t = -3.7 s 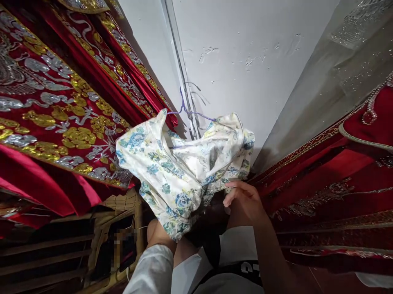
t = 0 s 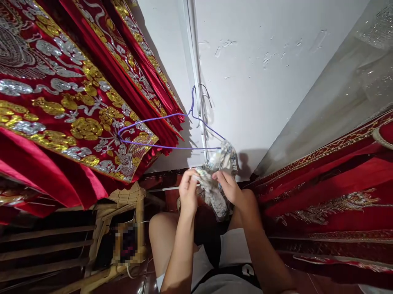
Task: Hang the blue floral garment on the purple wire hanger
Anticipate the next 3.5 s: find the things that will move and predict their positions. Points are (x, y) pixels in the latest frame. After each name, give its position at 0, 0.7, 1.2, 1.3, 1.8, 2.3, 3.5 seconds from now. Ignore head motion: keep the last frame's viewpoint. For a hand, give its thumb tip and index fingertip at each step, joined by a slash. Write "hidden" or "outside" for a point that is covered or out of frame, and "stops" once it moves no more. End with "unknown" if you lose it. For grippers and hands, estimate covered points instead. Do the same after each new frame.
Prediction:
blue floral garment: (215, 180) (209, 178) (209, 176) (210, 174) (218, 184) (206, 182) (199, 188)
purple wire hanger: (187, 129) (187, 129) (187, 129) (187, 129) (187, 129) (187, 129) (208, 133)
left hand: (197, 177)/(199, 178) (209, 204)/(204, 183) (214, 184)/(202, 168) (214, 182)/(200, 168) (201, 195)/(203, 197) (156, 162)/(159, 163) (169, 142)/(174, 140)
right hand: (216, 173)/(213, 183) (206, 142)/(202, 133) unknown

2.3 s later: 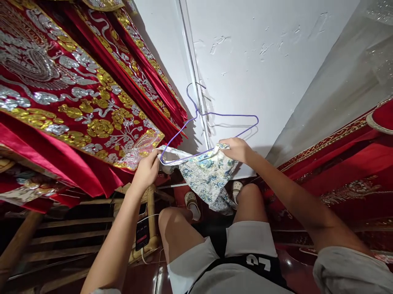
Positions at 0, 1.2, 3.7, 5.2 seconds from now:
blue floral garment: (208, 176) (201, 181) (203, 159) (198, 168)
purple wire hanger: (208, 129) (208, 129) (201, 114) (197, 128)
left hand: (160, 158)/(164, 159) (171, 139)/(176, 137) (174, 172)/(180, 166) (196, 189)/(175, 181)
right hand: (221, 150)/(218, 149) (218, 154)/(218, 146) (262, 123)/(254, 135) (212, 183)/(215, 193)

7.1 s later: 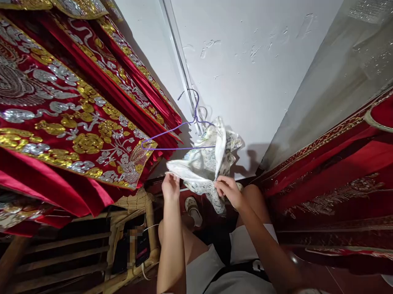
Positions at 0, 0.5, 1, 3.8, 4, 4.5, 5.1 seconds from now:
blue floral garment: (209, 165) (222, 202) (211, 186) (151, 218) (166, 187) (186, 182) (194, 172)
left hand: (168, 167)/(169, 175) (224, 191)/(227, 193) (197, 186)/(191, 195) unknown

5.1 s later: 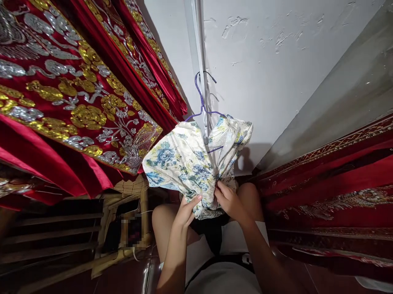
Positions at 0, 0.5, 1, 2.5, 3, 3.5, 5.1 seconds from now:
blue floral garment: (196, 163) (199, 160) (208, 158) (214, 168) (224, 195) (203, 190) (223, 165)
left hand: (202, 196)/(198, 183) (191, 189)/(183, 181) (219, 192)/(221, 197) (191, 173)/(193, 177) (215, 185)/(215, 175) (190, 196)/(184, 205) (173, 135)/(175, 130)
right hand: (214, 188)/(216, 197) (210, 193)/(212, 203) (221, 138)/(221, 146) (215, 176)/(216, 186) (214, 181)/(219, 178) (213, 148)/(208, 143) (253, 133)/(249, 131)

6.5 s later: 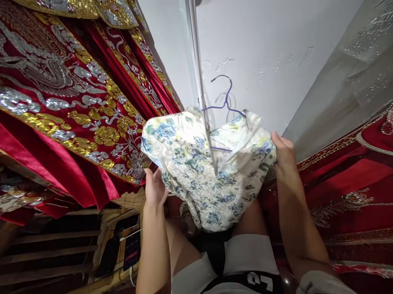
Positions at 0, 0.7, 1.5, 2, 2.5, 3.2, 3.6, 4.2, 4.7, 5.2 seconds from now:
blue floral garment: (209, 167) (208, 165) (199, 175) (195, 172) (213, 164) (212, 169) (206, 168) (217, 168) (220, 203) (213, 183)
purple wire hanger: (222, 121) (220, 126) (208, 136) stops
left hand: (157, 163)/(175, 163) (180, 182)/(178, 178) (190, 199)/(183, 191) (189, 198)/(175, 193) (215, 198)/(214, 203) (206, 156)/(208, 153) (199, 155)/(198, 158) (173, 177)/(179, 185) (221, 188)/(221, 189) (192, 192)/(186, 199)
right hand: (269, 133)/(266, 141) (270, 136)/(266, 145) (227, 179)/(226, 184) (208, 194)/(213, 202) (211, 172)/(213, 180) (210, 154)/(209, 162) (207, 161)/(209, 170) (214, 185)/(216, 194) (219, 171)/(209, 186) (220, 150)/(218, 145)

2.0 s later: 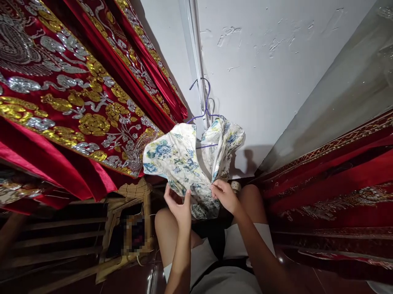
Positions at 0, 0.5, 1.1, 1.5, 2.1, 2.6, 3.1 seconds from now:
blue floral garment: (195, 163) (214, 155) (213, 161) (206, 160) (219, 160) (221, 195) (214, 175)
left hand: (189, 190)/(175, 184) (216, 189)/(215, 194) (206, 147)/(209, 143) (199, 146)/(197, 149) (173, 169)/(179, 176) (222, 180)/(223, 182) (193, 184)/(187, 191)
right hand: (209, 185)/(213, 193) (212, 164)/(214, 172) (211, 144)/(210, 153) (208, 152)/(210, 162) (215, 177)/(217, 186) (221, 163)/(210, 178) (222, 141)/(219, 135)

